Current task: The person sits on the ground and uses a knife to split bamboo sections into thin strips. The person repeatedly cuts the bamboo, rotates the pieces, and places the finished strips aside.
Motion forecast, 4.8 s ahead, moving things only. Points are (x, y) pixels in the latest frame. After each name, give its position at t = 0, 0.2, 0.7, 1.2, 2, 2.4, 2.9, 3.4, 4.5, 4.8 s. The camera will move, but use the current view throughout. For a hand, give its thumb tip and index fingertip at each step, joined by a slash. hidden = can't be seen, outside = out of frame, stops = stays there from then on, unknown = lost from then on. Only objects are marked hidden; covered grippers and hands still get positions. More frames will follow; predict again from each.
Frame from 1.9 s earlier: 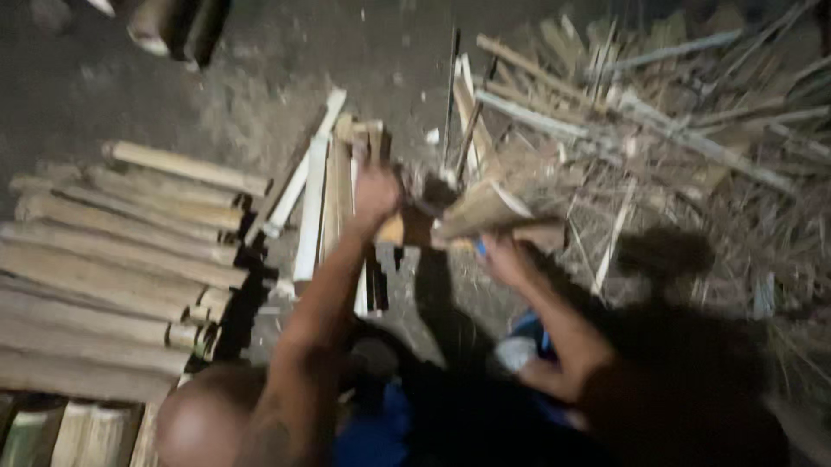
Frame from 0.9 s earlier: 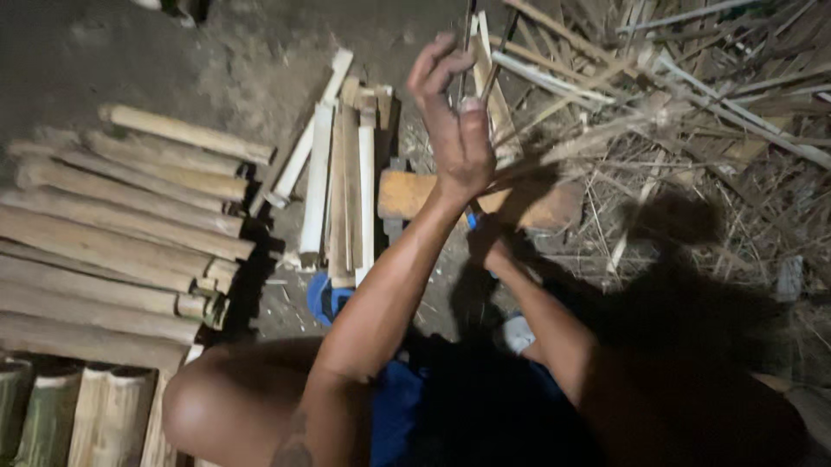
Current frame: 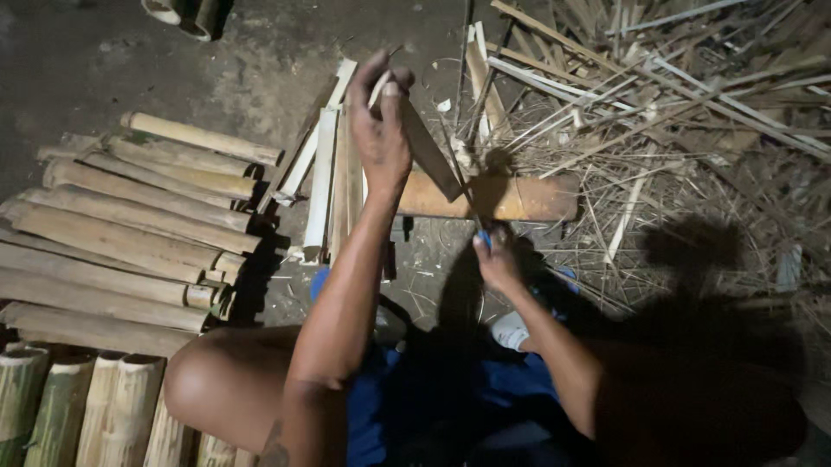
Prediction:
long knife with blue handle: (465, 189) (446, 161) (466, 197) (462, 204) (437, 168) (453, 181) (461, 194) (464, 201) (457, 214) (421, 179)
split bamboo slat: (422, 143) (430, 159) (429, 168) (426, 166) (428, 163) (430, 148) (425, 176) (420, 142) (384, 167) (393, 167)
left hand: (394, 90)/(386, 71) (426, 119)/(415, 114) (417, 128)/(412, 123) (397, 115)/(398, 108) (426, 121)/(413, 122) (418, 115)/(409, 116) (401, 161)/(416, 151) (433, 156)/(437, 134) (310, 115)/(340, 120) (344, 115)/(371, 126)
right hand: (475, 240)/(484, 232) (484, 233)/(476, 233) (482, 242)/(484, 251) (470, 232)/(473, 239) (454, 221)/(446, 233) (475, 226)/(475, 242) (474, 230)/(478, 245) (478, 244)/(478, 263) (460, 243)/(471, 239) (455, 246)/(468, 233)

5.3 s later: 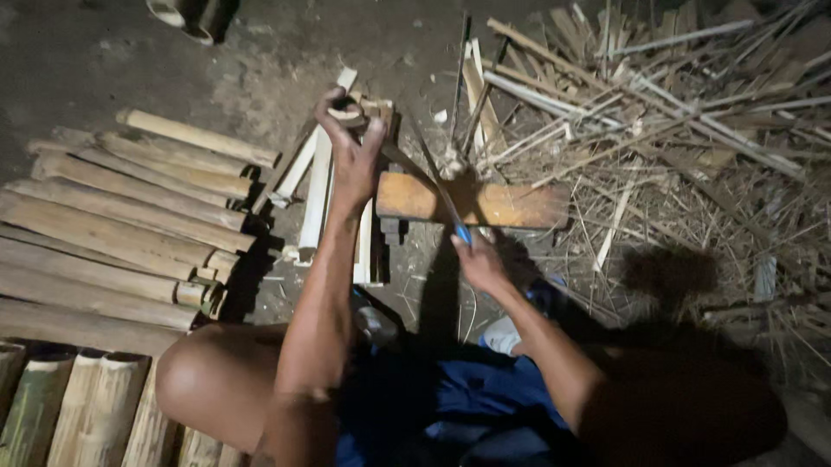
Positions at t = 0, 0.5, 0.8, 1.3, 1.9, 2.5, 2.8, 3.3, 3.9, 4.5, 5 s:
long knife with blue handle: (443, 192) (451, 196) (438, 201) (465, 205) (388, 220) (400, 214) (412, 210) (432, 187) (530, 160) (513, 159) (501, 159)
split bamboo slat: (393, 156) (392, 158) (372, 151) (306, 74) (259, 175) (195, 148) stops
split bamboo slat: (348, 195) (348, 195) (348, 195) (348, 195) (348, 195) (349, 189) (351, 183) (327, 135) (503, 173) (503, 190) (502, 192)
left hand: (373, 117)/(343, 92) (366, 115)/(327, 102) (338, 110)/(309, 106) (359, 128)/(343, 121) (288, 180)/(275, 191) (361, 216)/(347, 210) (356, 215)/(349, 210) (372, 171)/(351, 158) (500, 200)/(488, 144) (503, 214)/(497, 159) (508, 207)/(492, 152)
right hand: (459, 240)/(467, 238) (457, 232)/(467, 230) (442, 238)/(450, 233) (463, 241)/(471, 240) (405, 254)/(416, 262) (416, 259)/(425, 261) (424, 255)/(434, 258) (444, 236)/(447, 223) (534, 234)/(546, 198) (520, 236)/(520, 207) (520, 231)/(531, 217)

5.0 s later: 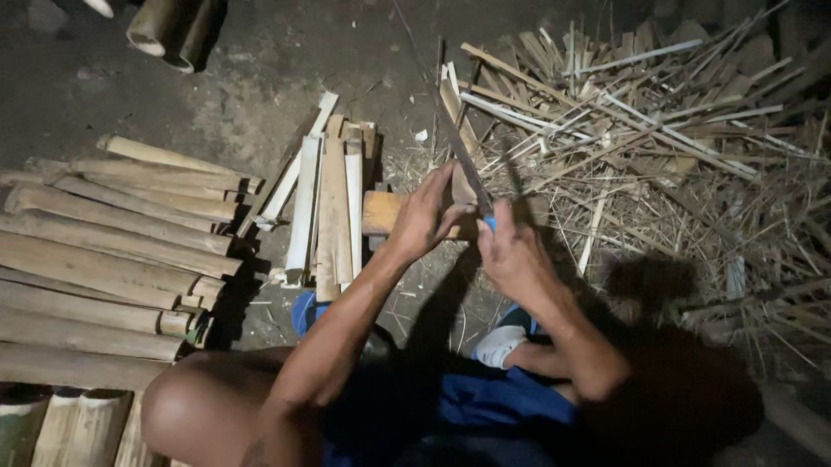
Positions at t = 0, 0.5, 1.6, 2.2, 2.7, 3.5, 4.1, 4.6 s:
long knife with blue handle: (461, 158) (464, 154) (435, 213) (441, 221) (466, 207) (459, 218) (442, 206) (441, 215)
split bamboo slat: (460, 188) (455, 174) (421, 148) (421, 153) (399, 167) (413, 179) (406, 162) (405, 174)
left hand: (472, 204)/(453, 152) (418, 47)/outside (406, 140)/(413, 113) (413, 133)/(396, 100) (380, 127)/(374, 119) (402, 149)/(395, 144) (388, 145)/(386, 117) (407, 152)/(390, 139)
right hand: (484, 227)/(494, 213) (489, 218)/(504, 199) (435, 241)/(439, 239) (444, 240)/(455, 223) (468, 249)/(470, 250) (465, 244)/(471, 247) (458, 241)/(460, 251) (452, 247)/(454, 261)

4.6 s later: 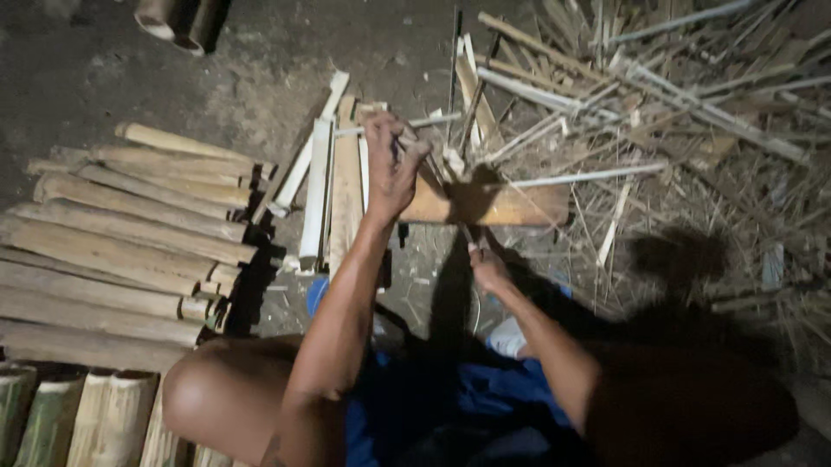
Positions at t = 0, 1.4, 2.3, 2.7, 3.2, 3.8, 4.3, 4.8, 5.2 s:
long knife with blue handle: (457, 208) (467, 204) (416, 176) (454, 200) (457, 202) (459, 198) (387, 177) (357, 207) (361, 215)
split bamboo slat: (421, 169) (428, 154) (394, 175) (397, 168) (408, 166) (392, 162) (265, 126) (177, 172) (162, 157)
left hand: (423, 146)/(405, 132) (435, 156)/(438, 133) (355, 135)/(374, 148) (385, 138)/(368, 123) (401, 137)/(370, 121) (382, 143)/(346, 134) (327, 170)/(301, 169) (248, 192)/(220, 206) (329, 216)/(321, 212)
right hand: (468, 241)/(469, 254) (480, 242)/(477, 261) (461, 241)/(459, 248) (471, 234)/(471, 247) (464, 225)/(467, 238) (465, 221)/(470, 238) (415, 211)/(417, 229) (386, 233)/(392, 249) (391, 243)/(399, 259)

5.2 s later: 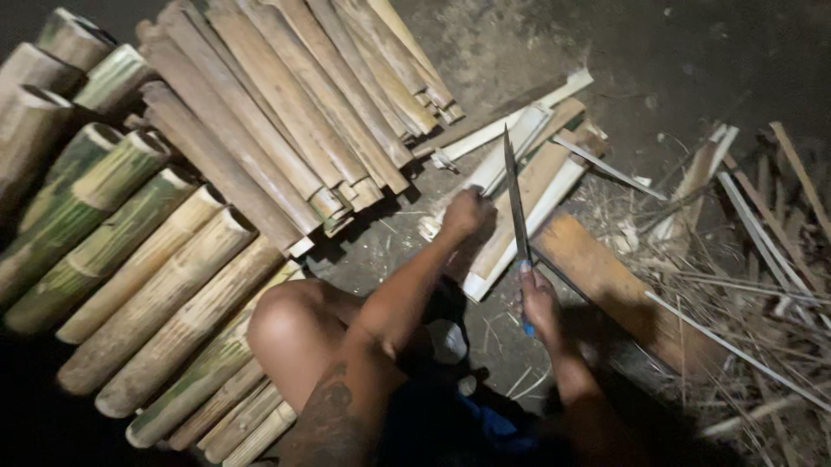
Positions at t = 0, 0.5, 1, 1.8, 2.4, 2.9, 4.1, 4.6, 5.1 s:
long knife with blue handle: (518, 223) (552, 239) (613, 251) (764, 306) (765, 300) (756, 306) (616, 287) (595, 278) (607, 296)
split bamboo slat: (522, 205) (516, 206) (585, 163) (737, 313) (738, 318) (745, 328) (642, 276) (733, 256) (697, 249)
left hand: (487, 202)/(479, 192) (498, 225)/(485, 210) (590, 188)/(569, 162) (685, 323)/(734, 276) (690, 326)/(738, 280) (706, 329)/(739, 276) (665, 223)/(668, 203) (711, 230)/(738, 205) (679, 197)/(685, 186)
right hand: (525, 267)/(519, 284) (548, 285)/(537, 297) (590, 303)/(580, 313) (716, 374)/(749, 351) (716, 374)/(740, 343) (718, 363)/(744, 358) (606, 306)/(619, 300) (583, 294)/(593, 297) (581, 321)/(602, 316)

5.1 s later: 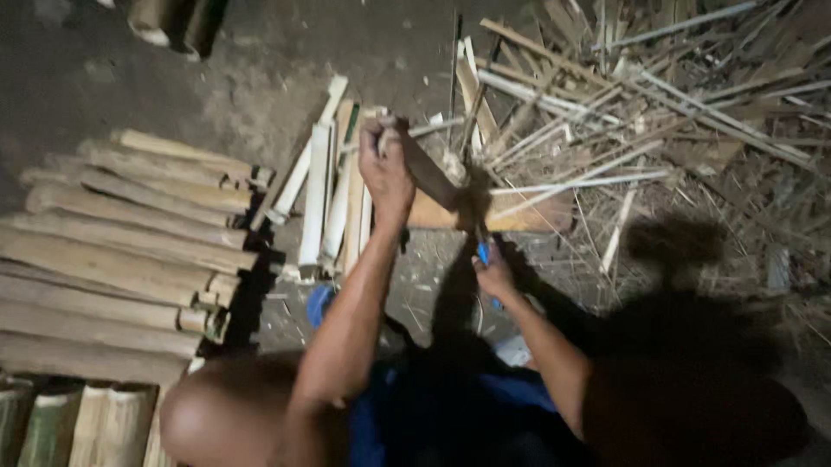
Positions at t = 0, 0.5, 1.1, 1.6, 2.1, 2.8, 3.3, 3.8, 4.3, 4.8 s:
long knife with blue handle: (476, 221) (469, 193) (453, 182) (458, 201) (464, 219) (470, 213) (468, 227) (450, 199) (447, 200) (453, 197)
split bamboo slat: (423, 169) (445, 184) (434, 184) (427, 191) (429, 189) (426, 183) (439, 188) (427, 180) (417, 194) (435, 183)
left hand: (397, 135)/(396, 123) (455, 164)/(446, 154) (433, 153)/(427, 148) (418, 168)/(410, 140) (427, 158)/(414, 150) (404, 160)/(404, 158) (445, 195)/(446, 180) (403, 148)/(412, 146) (397, 150)/(412, 163) (438, 160)/(403, 132)
right hand: (473, 254)/(486, 237) (478, 237)/(486, 226) (467, 237)/(478, 229) (469, 242)/(481, 235) (470, 246)/(481, 239) (469, 247)/(479, 240) (469, 252)/(480, 250) (461, 252)/(472, 238) (470, 252)/(476, 238) (471, 243)/(482, 230)

